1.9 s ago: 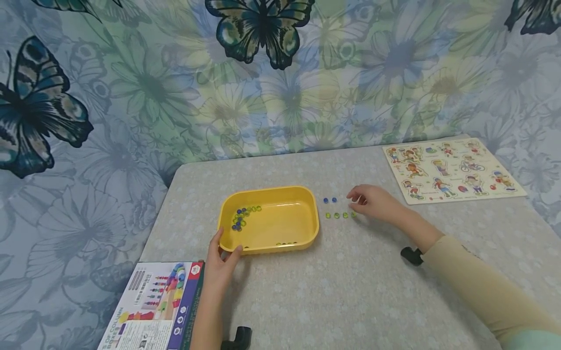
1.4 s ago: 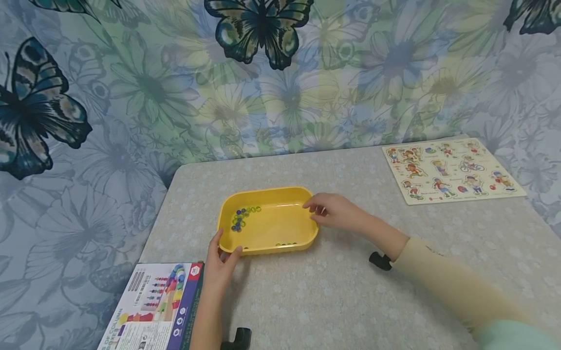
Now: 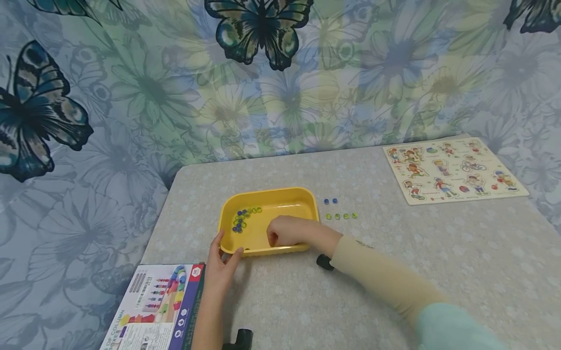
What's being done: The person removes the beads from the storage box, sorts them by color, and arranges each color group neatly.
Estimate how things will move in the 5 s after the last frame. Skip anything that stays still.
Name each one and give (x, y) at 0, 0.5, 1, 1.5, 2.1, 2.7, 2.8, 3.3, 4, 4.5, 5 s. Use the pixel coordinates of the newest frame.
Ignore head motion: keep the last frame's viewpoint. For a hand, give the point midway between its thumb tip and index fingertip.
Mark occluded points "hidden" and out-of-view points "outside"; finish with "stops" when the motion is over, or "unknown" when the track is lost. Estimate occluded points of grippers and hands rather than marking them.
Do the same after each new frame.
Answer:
green glass bead: (273, 244) (277, 232) (332, 201) (361, 214) stops
blue glass bead: hidden hidden hidden hidden hidden hidden hidden hidden hidden (277, 243) (294, 218)
right hand: (267, 246) (271, 236) (325, 206) (356, 215) (353, 216) (348, 202) (340, 201) (289, 227) (279, 243) (270, 244) (286, 220)

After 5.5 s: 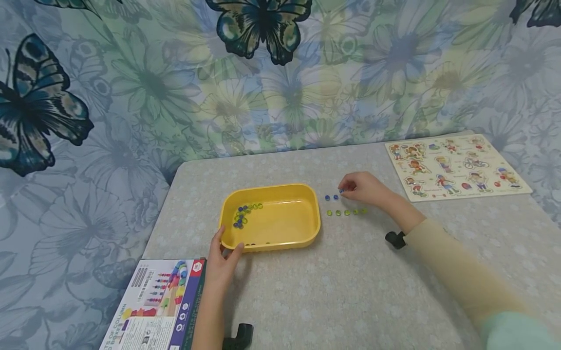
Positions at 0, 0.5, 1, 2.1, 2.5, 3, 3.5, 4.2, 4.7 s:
green glass bead: hidden hidden hidden hidden hidden hidden (270, 240) (312, 208) (371, 208)
right hand: (333, 193) (336, 198) (336, 198) (277, 228) (260, 241) (257, 244) (265, 241) (305, 212) (364, 209)

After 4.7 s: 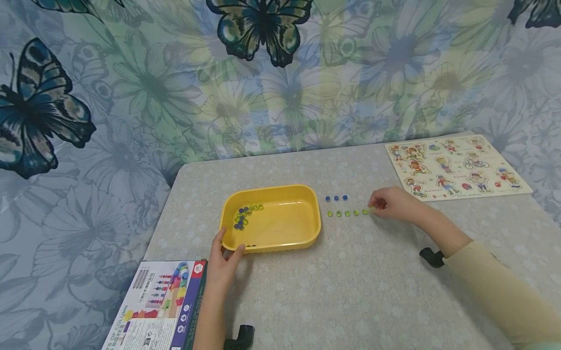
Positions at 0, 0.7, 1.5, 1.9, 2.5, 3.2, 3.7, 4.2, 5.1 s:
right hand: (364, 210) (365, 212) (365, 212) (359, 203) (299, 215) (274, 240) (268, 241) (252, 243) (246, 244)

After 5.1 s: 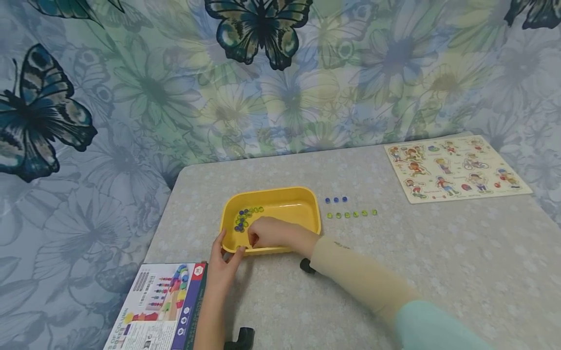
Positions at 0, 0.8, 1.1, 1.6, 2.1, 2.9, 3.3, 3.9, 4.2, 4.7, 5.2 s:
blue glass bead: (252, 245) (319, 192) (352, 194) (352, 198) stops
blue glass bead: hidden hidden hidden hidden hidden hidden (241, 229) (241, 229) (241, 227) (243, 228) (253, 225)
right hand: (246, 246) (310, 195) (344, 195) (345, 200) (344, 200) (307, 193) (266, 217) (236, 230) (234, 229) (236, 233) (244, 228)

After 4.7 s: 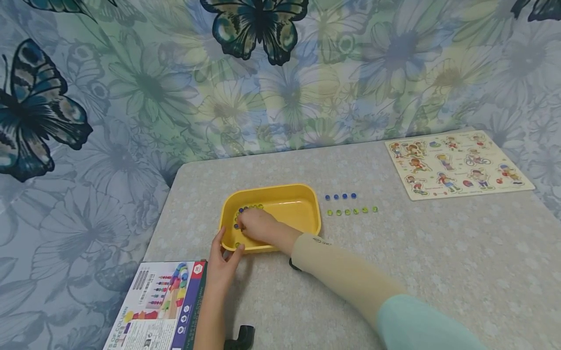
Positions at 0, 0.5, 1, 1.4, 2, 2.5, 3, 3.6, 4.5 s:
blue glass bead: (242, 227) (252, 223) (321, 192) (362, 194) stops
right hand: (235, 231) (243, 226) (312, 195) (353, 195) (355, 198) (354, 197) (349, 188) (277, 209) (238, 219)

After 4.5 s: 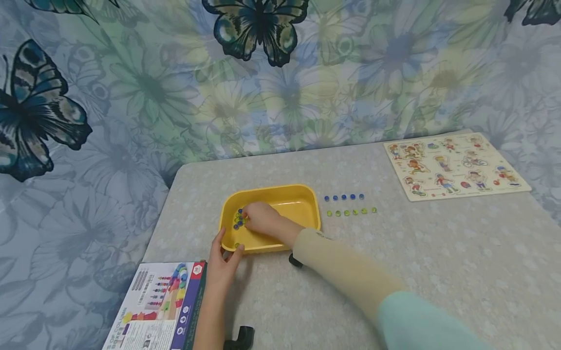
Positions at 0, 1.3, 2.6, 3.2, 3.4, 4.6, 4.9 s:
green glass bead: (245, 219) (297, 198) (381, 209) hidden hidden (382, 209) (382, 209)
right hand: (237, 221) (290, 201) (374, 212) (353, 202) (326, 209) (275, 241) (262, 242)

